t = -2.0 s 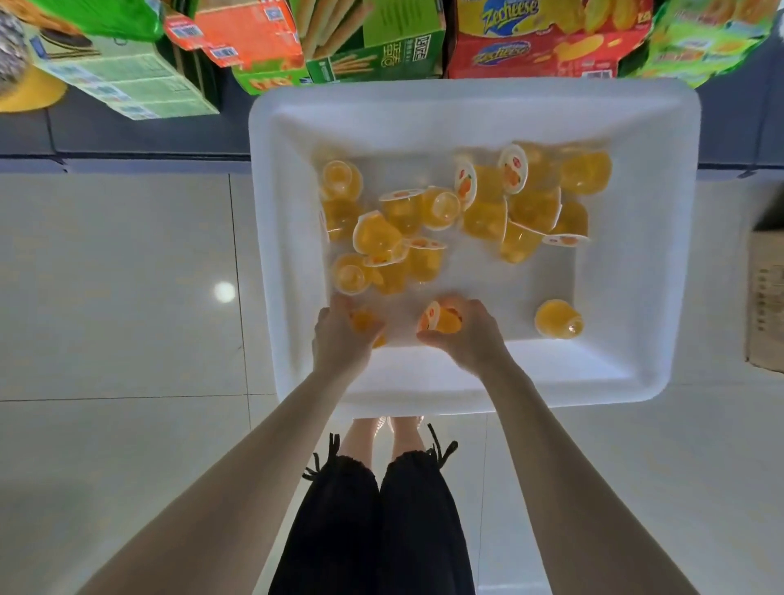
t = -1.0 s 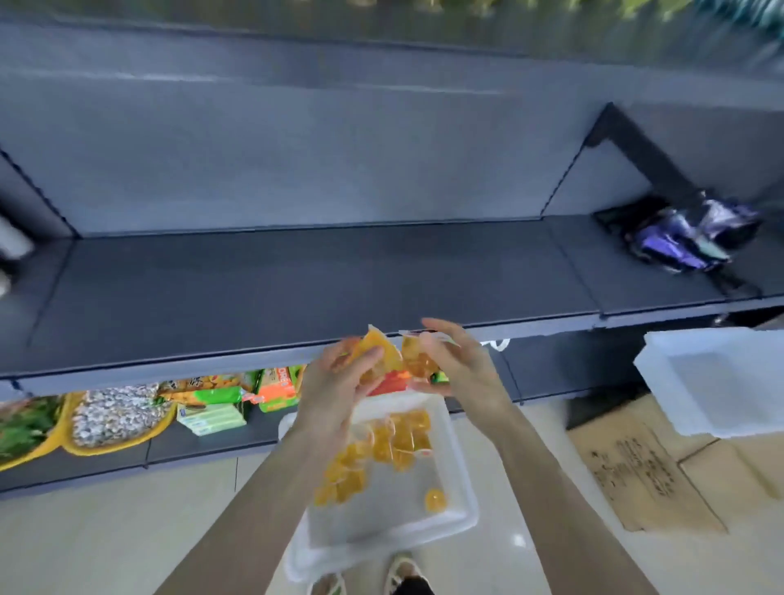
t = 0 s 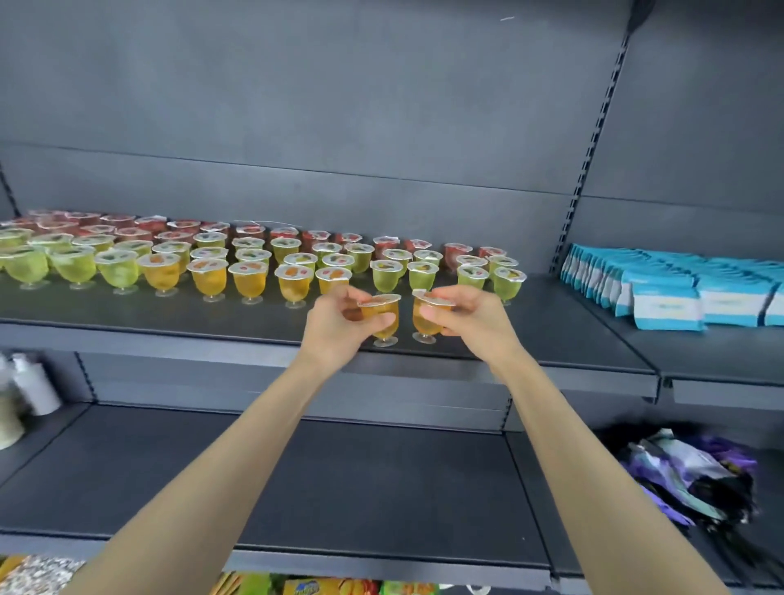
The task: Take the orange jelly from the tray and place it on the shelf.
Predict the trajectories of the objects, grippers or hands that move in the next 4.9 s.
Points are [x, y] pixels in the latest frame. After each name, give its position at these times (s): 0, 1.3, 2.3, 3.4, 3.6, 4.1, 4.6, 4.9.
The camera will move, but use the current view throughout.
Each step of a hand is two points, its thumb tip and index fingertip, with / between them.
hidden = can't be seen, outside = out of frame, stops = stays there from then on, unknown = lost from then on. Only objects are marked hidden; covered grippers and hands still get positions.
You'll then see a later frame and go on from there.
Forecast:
orange jelly cup: [381, 317] [389, 295] stops
orange jelly cup: [429, 314] [427, 295] stops
orange jelly cup: outside outside outside outside outside outside [227, 564] [342, 488]
orange jelly cup: hidden hidden hidden outside outside outside [272, 575] [389, 494]
left hand: [393, 316]/[375, 302] [389, 285]/[382, 256] [182, 553]/[195, 515] outside outside outside [231, 565]/[236, 549] [355, 485]/[348, 457]
right hand: [421, 309]/[427, 294] [420, 290]/[431, 258] [240, 543]/[264, 508] outside outside outside [268, 573]/[280, 561] [386, 490]/[395, 474]

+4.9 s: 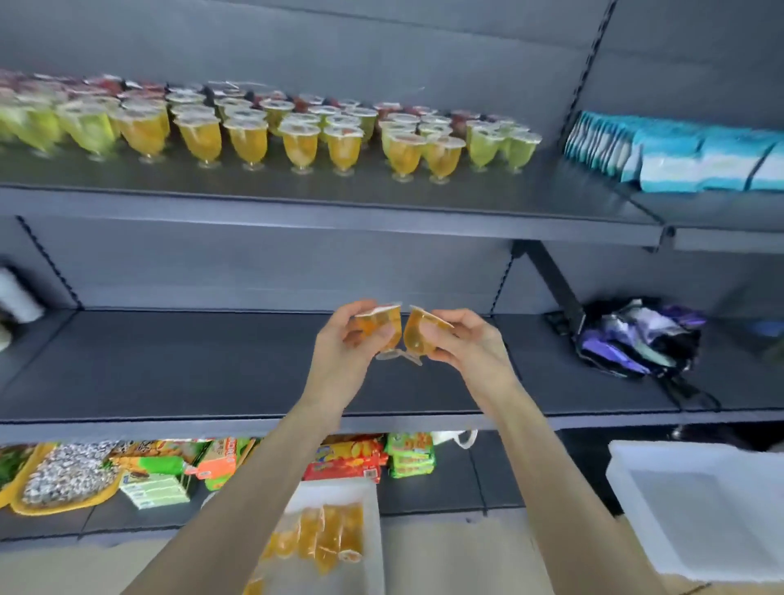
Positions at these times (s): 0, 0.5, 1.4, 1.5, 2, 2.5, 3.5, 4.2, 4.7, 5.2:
orange jelly cup: [381, 328] [579, 168] [517, 148] [518, 150] [533, 144] hidden hidden hidden hidden hidden
orange jelly cup: [423, 332] [587, 188] [534, 163] [534, 164] [543, 160] [503, 162] stops
orange jelly cup: [224, 594] [224, 594] [224, 594] [224, 594] [224, 594] [224, 594] [224, 594] [224, 594] [228, 593] [212, 539]
orange jelly cup: [252, 593] [252, 593] [252, 593] [252, 593] [252, 593] [252, 593] [252, 593] [252, 593] outside [254, 536]
left hand: [392, 325]/[382, 303] [543, 191]/[531, 172] [505, 166]/[492, 145] [506, 167]/[492, 145] [507, 150]/[497, 119] [482, 164]/[467, 102] [208, 485]/[210, 448] [233, 589]/[221, 580] [236, 586]/[229, 580] [204, 556]/[204, 539]
right hand: [420, 328]/[425, 318] [570, 195]/[580, 178] [530, 168]/[530, 154] [530, 169]/[529, 156] [538, 165]/[537, 137] [539, 153]/[539, 112] [262, 472]/[273, 446] [250, 591]/[265, 579] [243, 589]/[251, 582] [248, 533]/[254, 523]

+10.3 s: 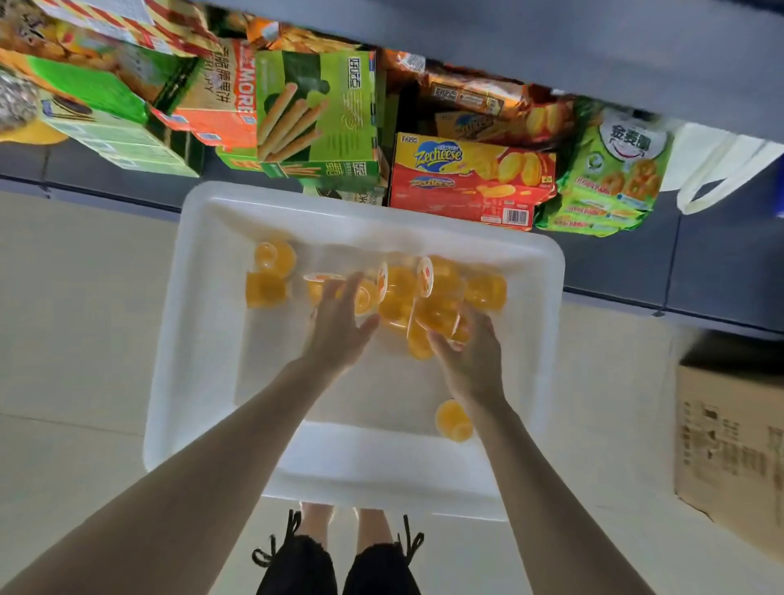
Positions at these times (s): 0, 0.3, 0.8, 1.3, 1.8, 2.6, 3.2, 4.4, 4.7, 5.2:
orange jelly cup: [364, 296] [360, 294] [338, 319] [258, 336] hidden hidden hidden hidden hidden hidden
orange jelly cup: [439, 314] [434, 314] [421, 356] [415, 372] hidden hidden hidden hidden hidden hidden
left hand: [396, 303]/[364, 278] [375, 308]/[364, 280] [350, 324]/[336, 297] [251, 328]/[226, 322] unknown
right hand: [422, 318]/[447, 297] [421, 309]/[435, 294] [401, 354]/[424, 342] [383, 400]/[455, 350] unknown

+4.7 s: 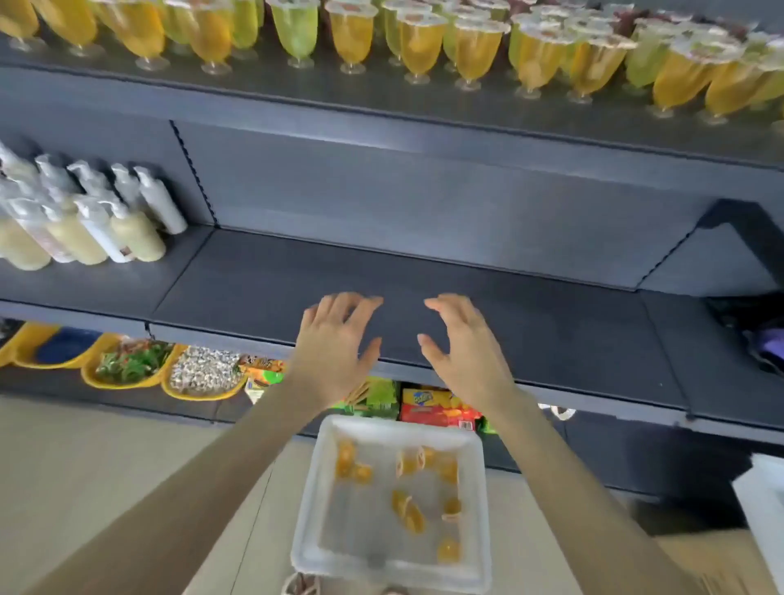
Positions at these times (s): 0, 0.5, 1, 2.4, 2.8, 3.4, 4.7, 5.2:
orange jelly cup: [363, 472] [364, 470] [366, 468] [323, 216] [261, 10] stops
orange jelly cup: [402, 502] [402, 502] [399, 498] [411, 228] [379, 1] [317, 21] [315, 6] [315, 6]
left hand: [379, 338]/[379, 304] [378, 467]/[375, 442] [373, 470]/[360, 449] [352, 231]/[329, 198] [292, 34]/outside [266, 27]/outside [325, 126]/[309, 28] [422, 350]/[414, 307]
right hand: [423, 329]/[426, 295] [413, 475]/[417, 454] [387, 496]/[403, 492] [400, 232]/[417, 192] [362, 10]/outside [312, 32]/outside [430, 87]/[444, 12] [472, 339]/[477, 305]

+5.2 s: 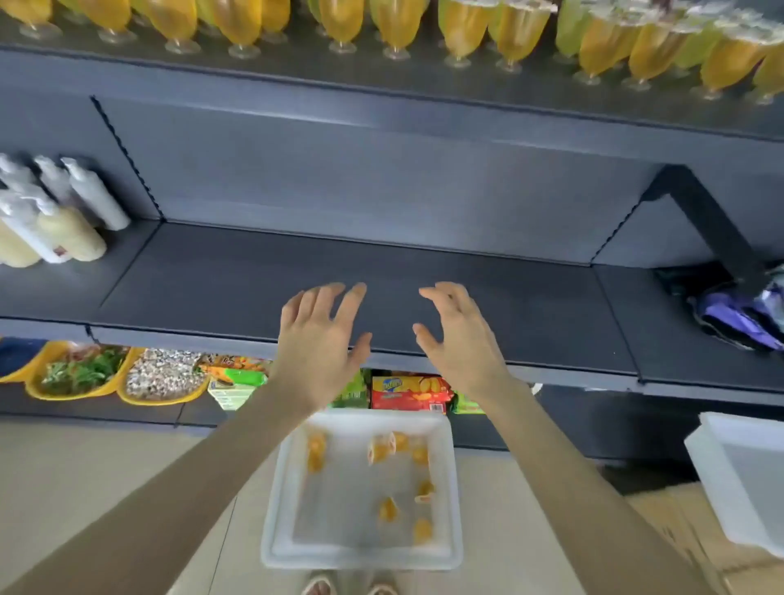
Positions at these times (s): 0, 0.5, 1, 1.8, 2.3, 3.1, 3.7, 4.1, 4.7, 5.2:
orange jelly cup: [388, 509] [388, 509] [388, 499] [371, 490] [373, 403] outside outside outside outside hidden
orange jelly cup: [424, 491] [424, 491] [424, 484] [408, 478] [412, 384] outside outside outside outside hidden
left hand: [366, 332]/[356, 288] [382, 448]/[379, 422] [398, 507]/[389, 495] [381, 491]/[368, 489] [385, 388]/[374, 387] outside outside outside [338, 109]/[332, 47] [373, 371]/[364, 342]
right hand: [417, 318]/[421, 283] [417, 451]/[422, 433] [415, 485]/[425, 474] [400, 479]/[413, 471] [406, 386]/[425, 370] outside [370, 3]/outside [368, 6]/outside [411, 97]/[418, 42] [415, 360]/[417, 331]

